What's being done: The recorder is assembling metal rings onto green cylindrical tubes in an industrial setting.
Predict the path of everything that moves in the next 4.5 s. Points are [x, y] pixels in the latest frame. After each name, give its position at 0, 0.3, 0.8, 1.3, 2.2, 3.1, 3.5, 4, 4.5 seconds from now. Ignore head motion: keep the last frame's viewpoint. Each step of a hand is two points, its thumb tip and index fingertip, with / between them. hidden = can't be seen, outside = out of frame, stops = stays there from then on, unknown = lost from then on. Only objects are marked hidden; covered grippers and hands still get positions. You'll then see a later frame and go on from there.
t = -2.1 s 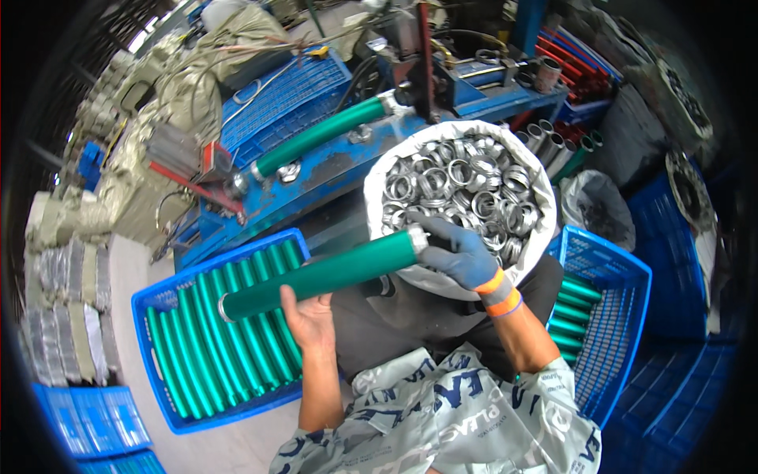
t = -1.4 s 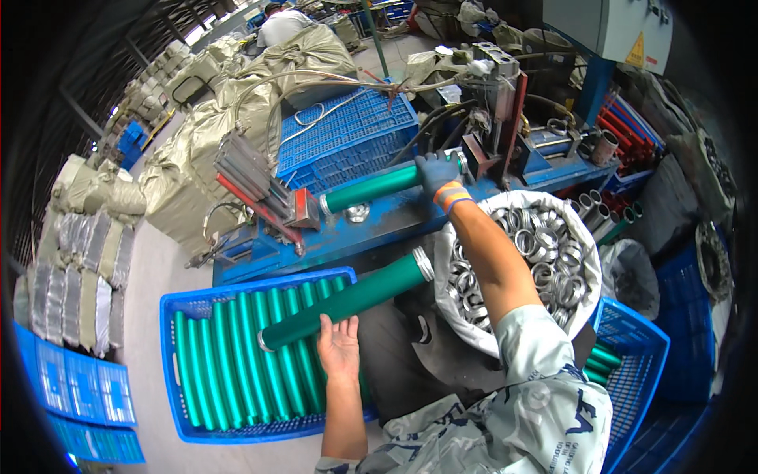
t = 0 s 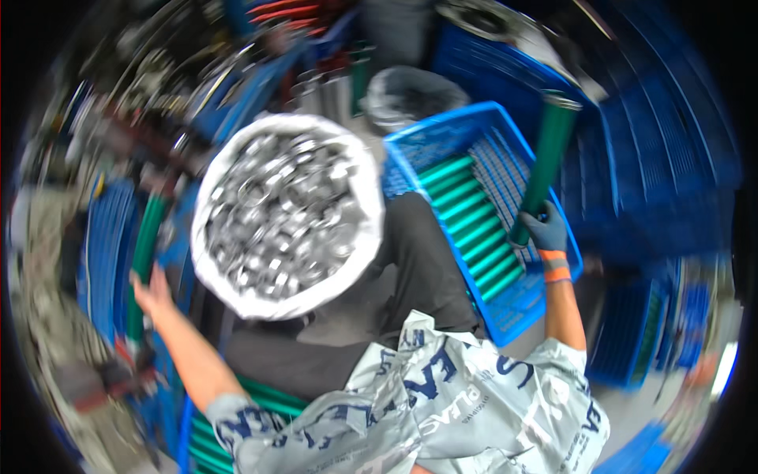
green metal tube: [546, 166] [517, 239] [451, 161] stops
green metal tube: [142, 263] [143, 246] [149, 252] stops
green metal tube: hidden hidden hidden hidden hidden outside [194, 472] [278, 356] [279, 363]
silver threaded ring: hidden hidden hidden hidden hidden hidden hidden [322, 242] [315, 264]
left hand: [129, 278]/[141, 271] [143, 275]/[152, 276] [196, 377]/[189, 378] [226, 373]/[215, 378] [249, 395]/[233, 406] outside outside [285, 384]/[253, 356] [286, 388]/[254, 358]
right hand: [515, 213]/[525, 199] [500, 257]/[505, 261] [428, 168]/[426, 184] [423, 163]/[426, 177] [440, 175]/[437, 167] [297, 237]/[276, 220] [309, 258]/[299, 237] [342, 244]/[322, 238] [335, 278]/[300, 248]

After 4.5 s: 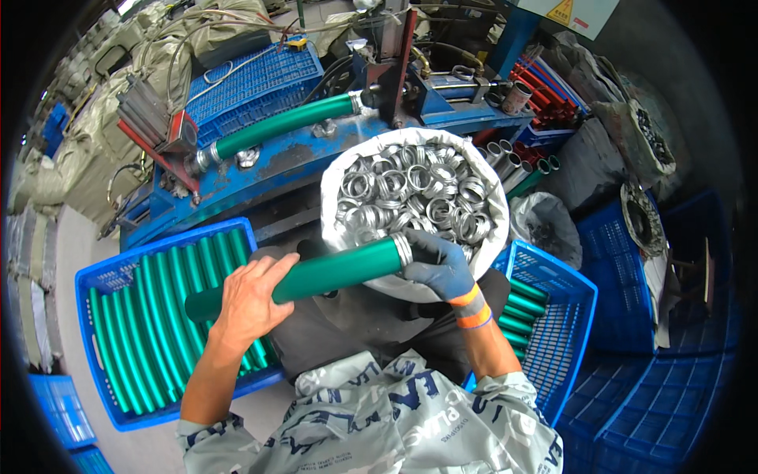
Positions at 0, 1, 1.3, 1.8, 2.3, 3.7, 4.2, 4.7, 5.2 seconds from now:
green metal tube: [282, 122] [282, 122] [282, 122] [282, 122] [249, 111] [522, 342] [482, 321] hidden hidden
green metal tube: [306, 278] [301, 260] [294, 264] [241, 242] [219, 235] [304, 116] [277, 123] stops
silver threaded ring: [356, 102] [356, 102] [356, 102] [356, 102] [345, 91] [475, 332] hidden hidden hidden
silver threaded ring: [403, 249] [184, 287] [175, 291] [167, 288] [149, 283] hidden hidden hidden [210, 155]
silver threaded ring: hidden [405, 241] [393, 246] [323, 207] [315, 203] hidden hidden hidden [351, 103]
left hand: [286, 299]/[294, 255] [251, 272]/[265, 254] [250, 273]/[263, 255] [202, 272]/[221, 255] [210, 261]/[219, 248] [272, 130]/[271, 138] [176, 291]/[153, 290] [168, 350]/[154, 360] [169, 315]/[147, 323]
right hand: [407, 271]/[403, 230] [415, 253]/[410, 233] [403, 257]/[397, 230] [333, 133]/[335, 112] [298, 113]/[291, 83] [514, 332]/[504, 343] [471, 302]/[470, 308] [449, 261]/[453, 235] [436, 257]/[438, 246]

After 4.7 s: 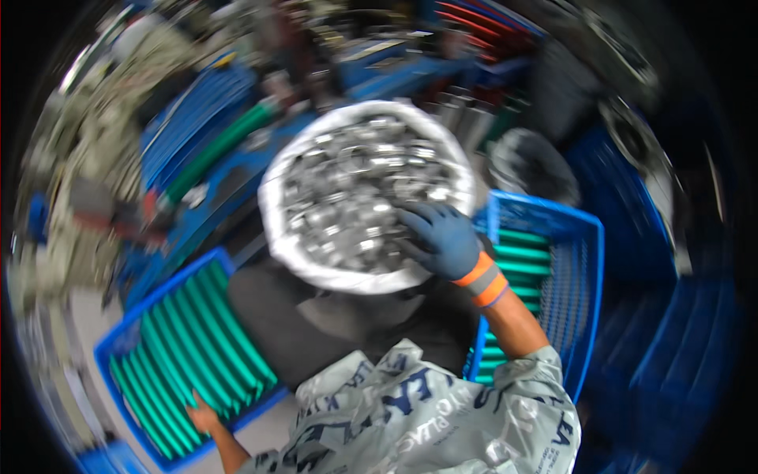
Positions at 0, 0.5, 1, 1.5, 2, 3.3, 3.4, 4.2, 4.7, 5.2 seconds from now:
green metal tube: hidden [188, 361] [212, 282] [295, 303] [292, 306] [286, 316] [286, 316] [293, 308] [228, 285] [277, 293]
silver threaded ring: hidden hidden [395, 228] [384, 256] [376, 262] [356, 271] [356, 270] [360, 260] [183, 217] [176, 330]
silver threaded ring: hidden hidden hidden hidden hidden hidden hidden hidden [429, 200] [383, 244]
left hand: [199, 383]/[190, 395] [192, 351]/[176, 364] [208, 329]/[187, 304] [276, 333]/[270, 296] [279, 331]/[275, 294] [277, 339]/[268, 304] [277, 338]/[268, 304] [281, 331]/[271, 296] [264, 326]/[243, 293] [229, 311]/[244, 286]
right hand: [426, 240]/[422, 212] [417, 236]/[417, 223] [399, 226]/[407, 231] [393, 271]/[373, 237] [381, 288]/[371, 240] [369, 298]/[352, 247] [368, 298]/[352, 246] [369, 285]/[355, 238] [425, 218]/[430, 176] [396, 259]/[371, 211]

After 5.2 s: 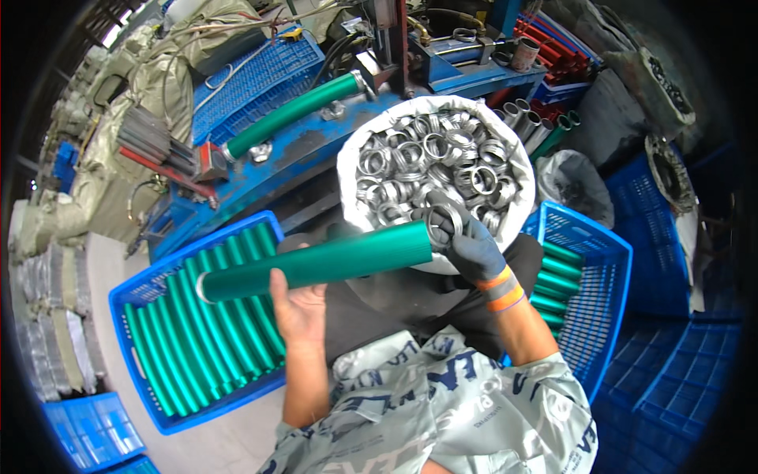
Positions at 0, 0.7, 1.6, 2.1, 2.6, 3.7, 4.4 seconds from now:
green metal tube: [290, 113] [290, 113] [276, 20] [641, 193] [602, 347] [555, 315] hidden
green metal tube: [317, 264] [279, 254] [287, 190] [286, 121] [307, 121] [289, 115] [289, 115]
silver threaded ring: [226, 153] [226, 153] outside [681, 81] [660, 321] hidden hidden
silver threaded ring: [358, 82] [358, 82] [488, 200] [557, 291] [544, 366] hidden hidden
silver threaded ring: [204, 288] [170, 272] [181, 210] [217, 152] [241, 148] hidden [219, 155]
silver threaded ring: [443, 225] [366, 195] [327, 110] [349, 69] [370, 78] hidden [352, 81]
left hand: [270, 274]/[286, 251] [246, 265]/[263, 243] [266, 195]/[278, 185] [277, 113]/[285, 120] [300, 112]/[310, 125] [253, 304]/[231, 308] [227, 310]/[195, 316]
right hand: [458, 239]/[431, 195] [388, 234]/[376, 180] [348, 67]/[352, 28] [607, 257]/[601, 229] [576, 349]/[587, 344] [533, 297]/[534, 291] [455, 250]/[462, 241]

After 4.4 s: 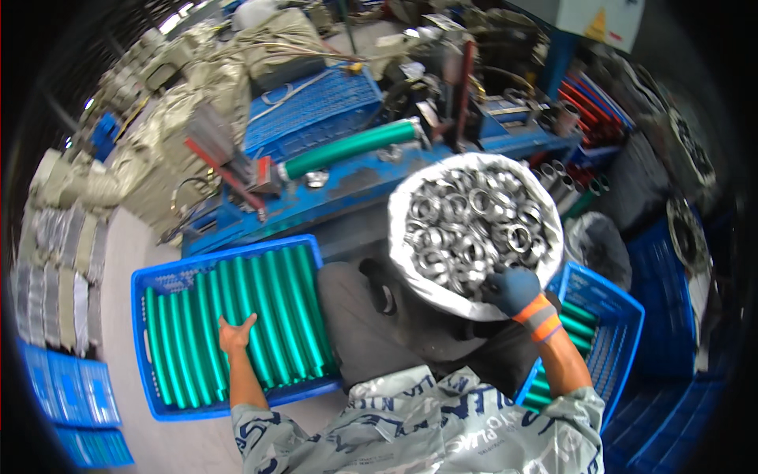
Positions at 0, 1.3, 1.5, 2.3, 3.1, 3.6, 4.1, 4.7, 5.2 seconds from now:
green metal tube: [349, 146] [349, 146] [349, 146] [349, 146] [349, 146] [349, 146] [351, 148] [493, 107] [560, 186]
green metal tube: [233, 326] [367, 297] [370, 297] [355, 286] [352, 288] [322, 270] [289, 256] [287, 202] [351, 184]
silver threaded ring: [283, 172] [283, 172] [283, 172] [283, 172] [283, 172] [283, 172] [287, 165] [414, 113] [598, 85]
silver threaded ring: [417, 128] [417, 128] [417, 128] [417, 128] [417, 128] [417, 128] [418, 126] [451, 176] [489, 243]
silver threaded ring: [490, 286] [457, 270] [456, 270] [237, 292] [232, 308] [239, 301] [220, 300] [241, 253] [259, 216]
silver threaded ring: hidden hidden hidden [489, 252] [452, 264] [404, 232] [346, 207] [308, 140] [445, 156]
left hand: [257, 318]/[221, 317] [338, 319]/[342, 281] [343, 318]/[349, 280] [309, 289]/[327, 271] [303, 295]/[325, 279] [277, 284]/[297, 270] [260, 283]/[274, 270] [263, 239]/[286, 221] [330, 185]/[335, 185]
right hand: [489, 295]/[495, 289] [459, 293]/[458, 245] [460, 294]/[456, 247] [493, 256]/[482, 228] [453, 282]/[452, 240] [434, 206]/[428, 184] [386, 141]/[380, 116] [495, 188]/[504, 151] [540, 253]/[539, 227]

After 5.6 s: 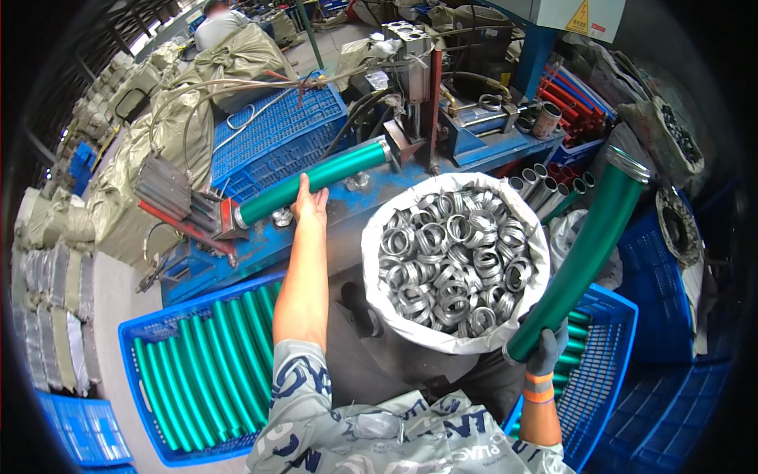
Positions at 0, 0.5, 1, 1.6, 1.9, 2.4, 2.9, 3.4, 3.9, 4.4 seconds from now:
green metal tube: [584, 261] [561, 254] [578, 413] [547, 381] [538, 373] hidden hidden hidden hidden hidden
green metal tube: hidden hidden hidden hidden hidden hidden [154, 402] [167, 397] [241, 295] [354, 304]
silver threaded ring: [629, 164] [596, 152] [628, 392] hidden hidden hidden hidden hidden hidden hidden
silver threaded ring: [510, 355] [496, 360] [526, 429] hidden hidden hidden hidden hidden hidden hidden
left hand: [303, 174]/[309, 179] [294, 175]/[304, 183] [299, 177]/[312, 187] [262, 253]/[261, 255] [244, 331]/[229, 330] [268, 364]/[243, 362] [166, 406]/[150, 410] [182, 392]/[172, 391] [247, 341]/[222, 318] [334, 346]/[319, 315]
right hand: [546, 332]/[546, 307] [526, 331]/[536, 300] [559, 416]/[560, 423] [524, 370]/[515, 374] [512, 364]/[511, 360] [517, 306]/[516, 284] [434, 310]/[423, 285] [467, 283]/[453, 265] [462, 293]/[469, 280] [505, 294]/[476, 272]

